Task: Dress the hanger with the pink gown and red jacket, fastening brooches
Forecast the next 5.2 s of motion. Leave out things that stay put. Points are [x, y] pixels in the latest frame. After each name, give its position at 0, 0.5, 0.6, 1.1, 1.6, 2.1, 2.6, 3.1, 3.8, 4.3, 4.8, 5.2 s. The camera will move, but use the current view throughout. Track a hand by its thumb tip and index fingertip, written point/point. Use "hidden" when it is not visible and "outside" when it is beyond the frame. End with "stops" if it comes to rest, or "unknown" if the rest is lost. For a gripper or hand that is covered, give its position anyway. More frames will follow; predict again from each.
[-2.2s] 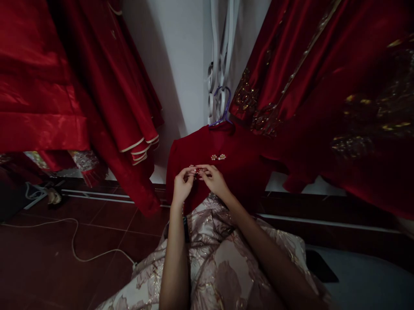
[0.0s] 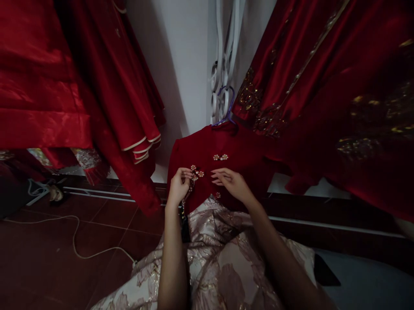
left hand: [189, 179]/[193, 172] [197, 201]/[195, 189] [200, 202]/[196, 188] [213, 202]/[194, 185] [194, 195]/[176, 175] [191, 195]/[186, 183] [194, 194]/[189, 182] [196, 189]/[191, 183] [200, 196]/[203, 185] [200, 190]/[202, 181] [201, 187]/[204, 187] [201, 188]/[202, 188]
right hand: [217, 174]/[212, 172] [220, 186]/[215, 184] [220, 186]/[215, 184] [221, 187]/[216, 185] [221, 189]/[218, 188] [216, 201]/[218, 194] [220, 195]/[224, 192] [221, 195]/[222, 191] [223, 187]/[222, 185] [210, 191]/[208, 187] [209, 189]/[208, 184] [207, 189]/[206, 184]

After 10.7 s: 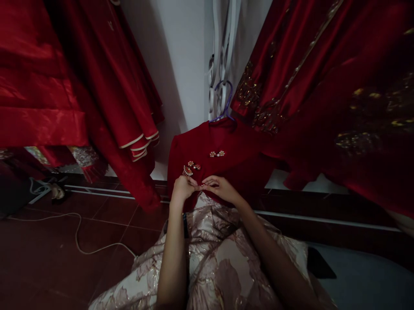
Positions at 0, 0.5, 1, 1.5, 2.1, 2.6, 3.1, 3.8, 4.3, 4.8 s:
red jacket with jeweled clasps: [217, 162] [218, 162] [218, 161] [218, 163] [223, 163] [229, 164] [228, 163] [225, 138] [176, 172] [181, 188]
pink floral gown: [213, 255] [213, 255] [213, 255] [213, 255] [213, 255] [213, 255] [213, 255] [213, 255] [225, 235] [222, 235]
left hand: [204, 189]/[198, 187] [204, 189]/[197, 189] [198, 172]/[198, 175] [196, 170]/[199, 169] [218, 157]/[215, 154] [223, 157]/[222, 156] [221, 157]/[225, 157] [179, 146]/[181, 131] [175, 167]/[175, 165] [190, 138]/[191, 135]
right hand: [203, 188]/[202, 184] [203, 189]/[203, 185] [213, 193]/[209, 187] [221, 199]/[216, 193] [231, 206]/[226, 199] [232, 201]/[223, 194] [226, 165]/[223, 160] [243, 142]/[256, 142] [267, 143]/[266, 148] [264, 141]/[261, 140]

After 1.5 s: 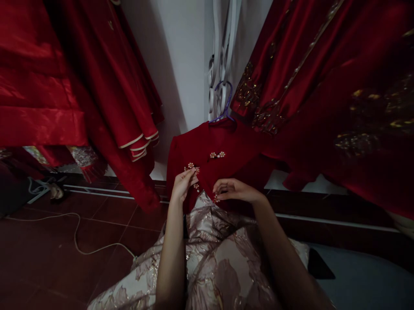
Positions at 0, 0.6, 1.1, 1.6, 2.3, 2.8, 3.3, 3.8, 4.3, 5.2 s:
red jacket with jeweled clasps: [217, 164] [220, 164] [223, 165] [222, 165] [223, 139] [174, 173] [180, 195] stops
pink floral gown: [213, 256] [213, 256] [213, 256] [213, 256] [213, 256] [225, 237] [222, 236] [218, 237] [224, 241] [225, 240]
left hand: [195, 170]/[198, 170] [217, 158]/[215, 154] [222, 158]/[222, 156] [221, 157]/[224, 158] [179, 146]/[181, 132] [174, 167]/[175, 166] [190, 138]/[191, 135] [175, 159]/[171, 164] [231, 167]/[229, 168] [230, 178]/[230, 181]
right hand: [220, 200]/[215, 193] [231, 207]/[225, 200] [231, 202]/[223, 195] [226, 166]/[223, 161] [243, 143]/[256, 142] [267, 143]/[266, 149] [264, 142]/[261, 141] [281, 166]/[278, 168] [269, 148]/[268, 148] [280, 145]/[279, 144]

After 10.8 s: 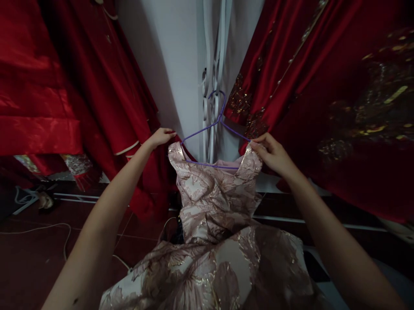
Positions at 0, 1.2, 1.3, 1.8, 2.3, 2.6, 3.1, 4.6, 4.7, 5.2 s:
red jacket with jeweled clasps: [162, 172] [175, 172] [177, 168] [206, 149] [220, 153] [223, 151] [222, 153] [218, 166] stops
pink floral gown: [215, 239] [214, 262] stops
left hand: [178, 135]/[176, 136] [192, 134]/[191, 135] [193, 133]/[192, 133] [190, 139]/[192, 139] [190, 141]/[191, 137] [190, 141]/[192, 138] [193, 145]/[194, 139] [207, 159]/[208, 155] [209, 164]/[210, 160] [207, 172]/[205, 168]
right hand: [252, 145]/[254, 145] [201, 147]/[200, 156] [201, 145]/[201, 155] [224, 145]/[222, 139] [285, 153]/[285, 148] [278, 156]/[281, 145] unknown

